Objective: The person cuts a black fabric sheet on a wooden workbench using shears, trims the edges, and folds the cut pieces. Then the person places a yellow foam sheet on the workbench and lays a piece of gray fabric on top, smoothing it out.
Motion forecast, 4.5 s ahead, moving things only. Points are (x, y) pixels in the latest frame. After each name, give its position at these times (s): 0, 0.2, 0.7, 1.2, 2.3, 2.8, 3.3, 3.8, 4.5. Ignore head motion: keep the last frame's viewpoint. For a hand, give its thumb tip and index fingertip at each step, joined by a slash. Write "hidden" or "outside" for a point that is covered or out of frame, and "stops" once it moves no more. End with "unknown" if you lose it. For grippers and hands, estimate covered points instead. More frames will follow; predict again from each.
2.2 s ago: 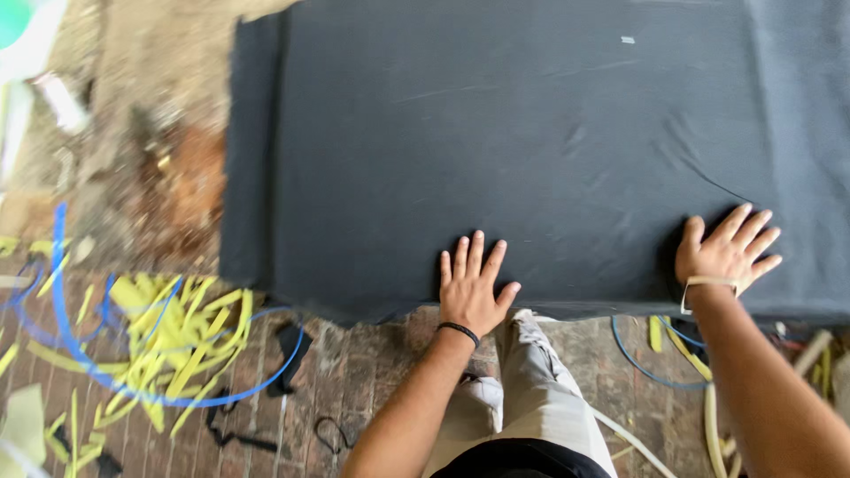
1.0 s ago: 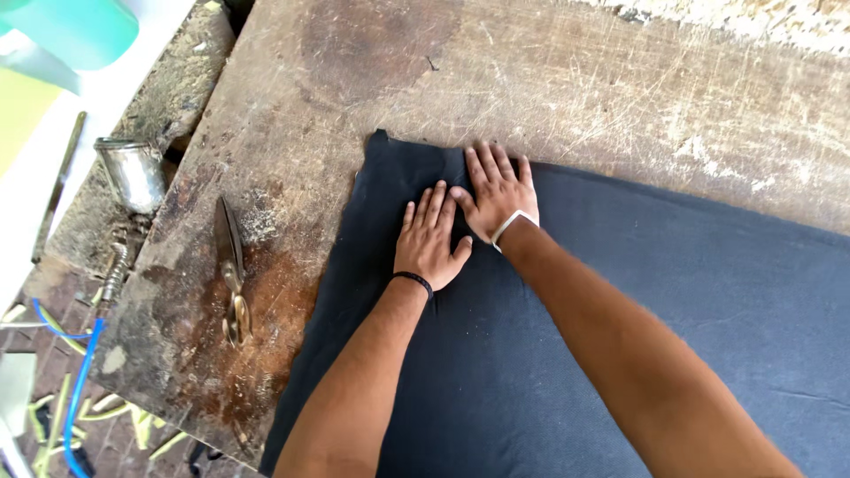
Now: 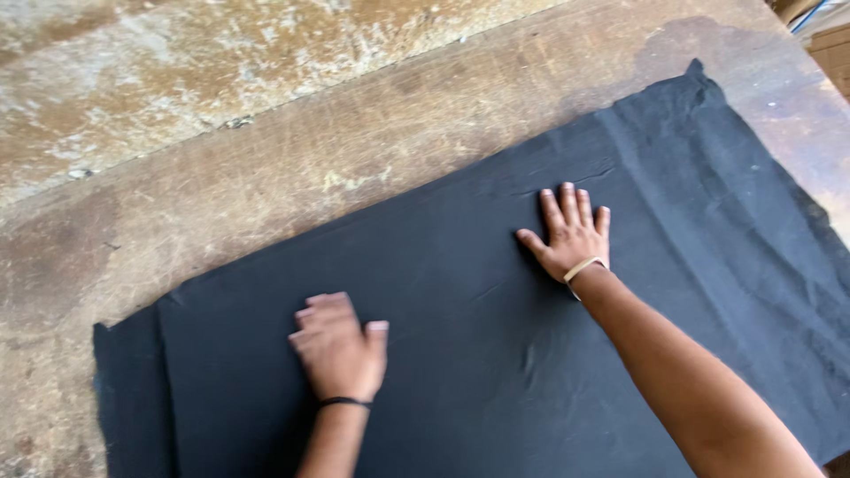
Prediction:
left hand: (377, 331)/(333, 304) (542, 307)/(502, 267) (548, 284)/(508, 249) (557, 445)/(523, 396) outside outside outside outside outside
right hand: (522, 233)/(550, 190) (527, 201)/(549, 157) (598, 237)/(638, 189) (679, 434)/(694, 387) outside outside outside outside outside

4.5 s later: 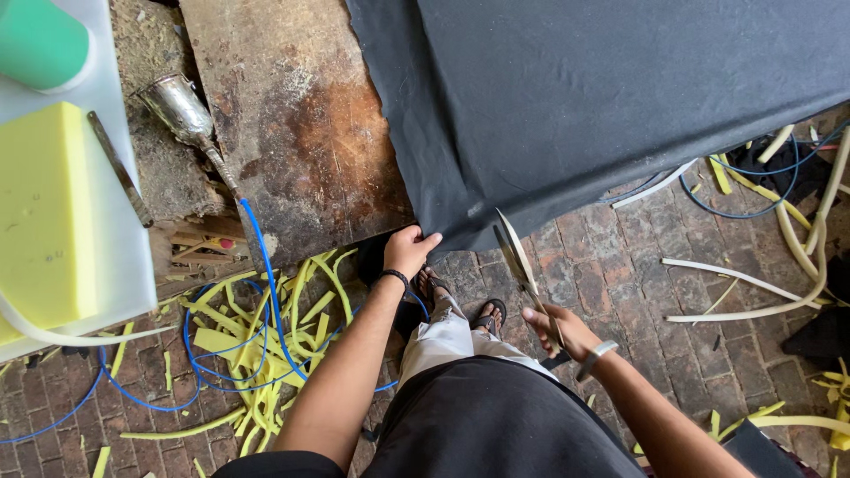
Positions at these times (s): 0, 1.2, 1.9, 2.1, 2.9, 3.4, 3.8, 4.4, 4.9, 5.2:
large metal shears: (529, 283) (505, 226) (500, 160) (485, 128) outside (503, 48) (747, 183) outside outside outside
left hand: (440, 236)/(426, 244) (440, 241)/(427, 246) (475, 206)/(459, 145) (473, 213)/(458, 153) (470, 222)/(459, 161) (473, 204)/(457, 147) (474, 226)/(456, 163) (664, 165)/(644, 121) outside outside
right hand: (526, 309)/(533, 327) (498, 253)/(509, 272) (498, 200)/(506, 221) (484, 171)/(493, 193) outside/(424, 4) (502, 106)/(518, 125) (687, 220)/(684, 243) outside outside outside

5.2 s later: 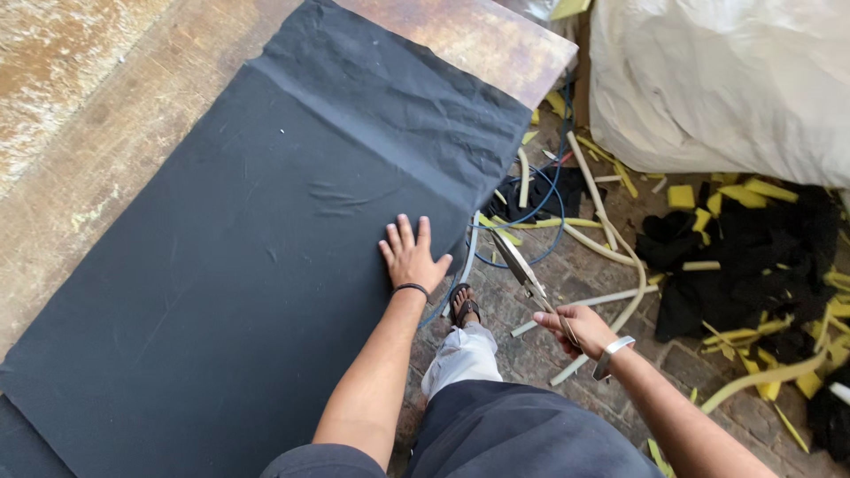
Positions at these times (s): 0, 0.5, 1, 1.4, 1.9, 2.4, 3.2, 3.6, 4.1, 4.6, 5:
large metal shears: (535, 289) (537, 263) (537, 233) (520, 221) (501, 174) (481, 146) (396, 102) (362, 78) (328, 56) (352, 48) (476, 98)
wide black fabric offcut: hidden hidden hidden hidden hidden hidden (421, 49) (421, 49) (421, 49) (414, 17) (423, 52)
left hand: (448, 258)/(421, 217) (467, 250)/(451, 204) (474, 254)/(447, 219) (470, 240)/(452, 221) (445, 144)/(438, 135) (483, 105)/(461, 82) (368, 136)/(315, 129) (387, 156)/(321, 145) (385, 154)/(320, 146) (386, 150)/(322, 143) (393, 145)/(328, 133)
right hand: (536, 315)/(550, 333) (547, 289)/(575, 300) (547, 259)/(567, 264) (532, 247)/(548, 253) (514, 198)/(536, 200) (483, 161)/(499, 165) (403, 121)/(427, 129) (367, 98)/(393, 104) (332, 77)/(358, 85) (350, 68)/(375, 76) (484, 121)/(503, 121)

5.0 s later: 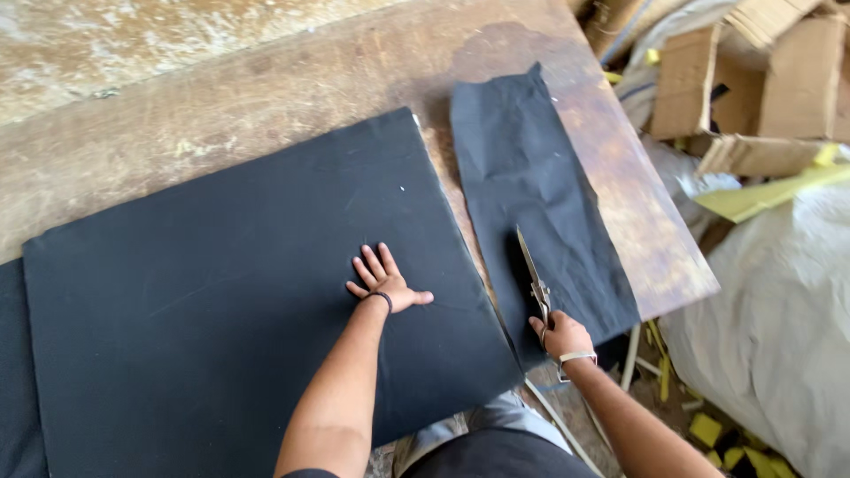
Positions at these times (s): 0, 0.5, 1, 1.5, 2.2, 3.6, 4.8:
large metal shears: (538, 289) (560, 376) (544, 429) (553, 414) (554, 409) (481, 439) outside
long black fabric offcut: hidden hidden (375, 467) (397, 453) outside outside outside
left hand: (430, 300)/(379, 244) (424, 352)/(392, 306) (418, 450)/(394, 449) (449, 426)/(440, 426) (445, 456)/(438, 456) outside outside
right hand: (530, 319)/(549, 327) (560, 415)/(583, 419) (583, 463)/(598, 443) (584, 446)/(589, 418) (597, 432)/(602, 407) (519, 452)/(530, 433) outside

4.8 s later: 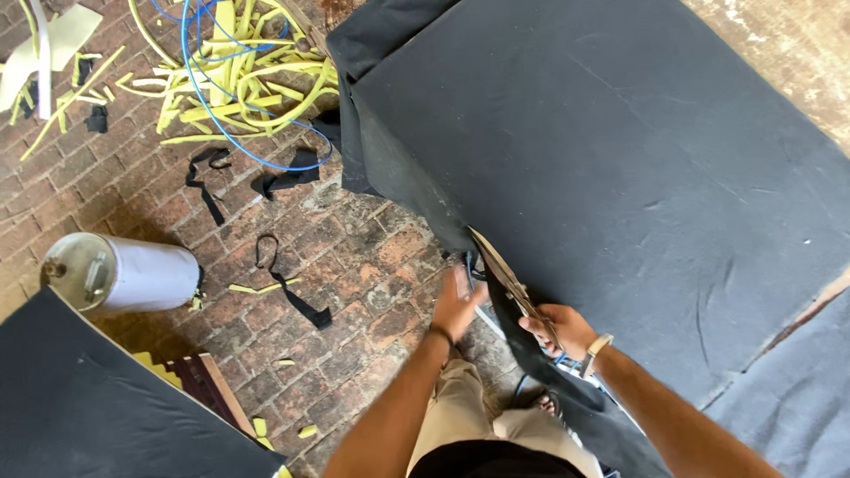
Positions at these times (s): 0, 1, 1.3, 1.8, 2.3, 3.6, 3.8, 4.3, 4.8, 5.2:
black fabric-covered foam panel: (598, 166) (598, 166) (598, 166) (598, 166) (624, 190) (481, 14) outside (489, 43) (495, 32) (515, 53)
large metal shears: (515, 289) (396, 150) (379, 120) (468, 187) (566, 255) (591, 269) (596, 266) (616, 260) (594, 255) (594, 250)
long black fabric offcut: (465, 252) (410, 226) (413, 238) (592, 380) stops
left hand: (483, 289)/(456, 268) (414, 253)/(404, 253) (415, 280)/(407, 284) (422, 216)/(422, 218) (518, 197)/(509, 191) (439, 137)/(458, 139) (477, 82)/(478, 80) (373, 117)/(379, 117) (507, 97)/(514, 112) (496, 123)/(500, 123)
right hand: (522, 322)/(534, 333) (393, 168)/(415, 183) (375, 139)/(397, 153) (465, 213)/(472, 233) (542, 271)/(533, 293) (569, 288)/(566, 312) (575, 287)/(570, 309) (587, 287)/(582, 309) (563, 275)/(551, 291) (559, 266)/(547, 281)

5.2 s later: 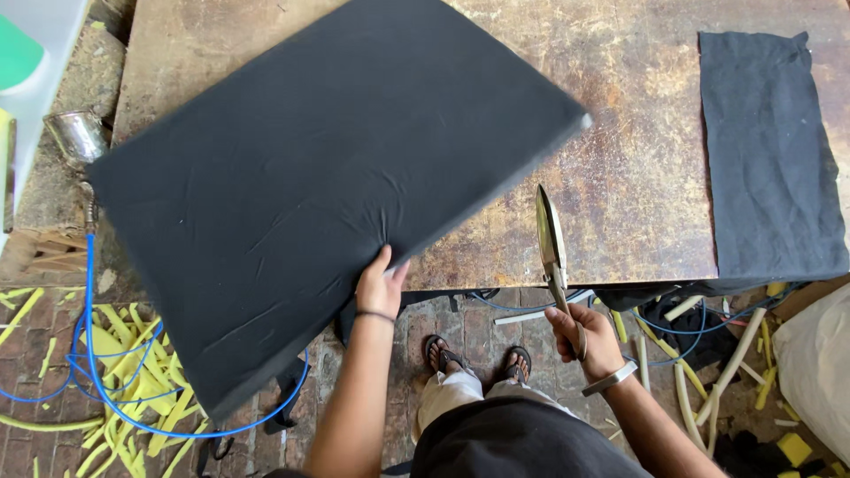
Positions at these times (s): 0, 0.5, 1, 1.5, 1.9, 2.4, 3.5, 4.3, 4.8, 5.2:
black fabric-covered foam panel: (332, 179) (369, 180) (384, 166) stops
large metal shears: (555, 274) (533, 273) (616, 309) (627, 305) (607, 309) (519, 316) (427, 321) (216, 353) (151, 347) (149, 336)
thin black fabric strip: hidden hidden hidden (536, 317) (524, 325) (519, 332) (365, 326) (286, 371) (262, 407) outside
left hand: (385, 251)/(385, 242) (335, 295)/(332, 296) (498, 317)/(498, 319) (546, 320)/(546, 320) (557, 325)/(559, 327) (570, 349)/(563, 349) (368, 322)/(374, 332) (345, 391)/(344, 402) (296, 432)/(297, 431) (180, 463)/(191, 465)
right hand: (551, 312)/(555, 327) (537, 310)/(546, 324) (656, 332)/(660, 336) (665, 318)/(648, 313) (637, 324)/(631, 323) (528, 321)/(547, 315) (452, 336)/(466, 331) (226, 362)/(257, 353) (159, 358)/(187, 348) (164, 346)/(189, 341)

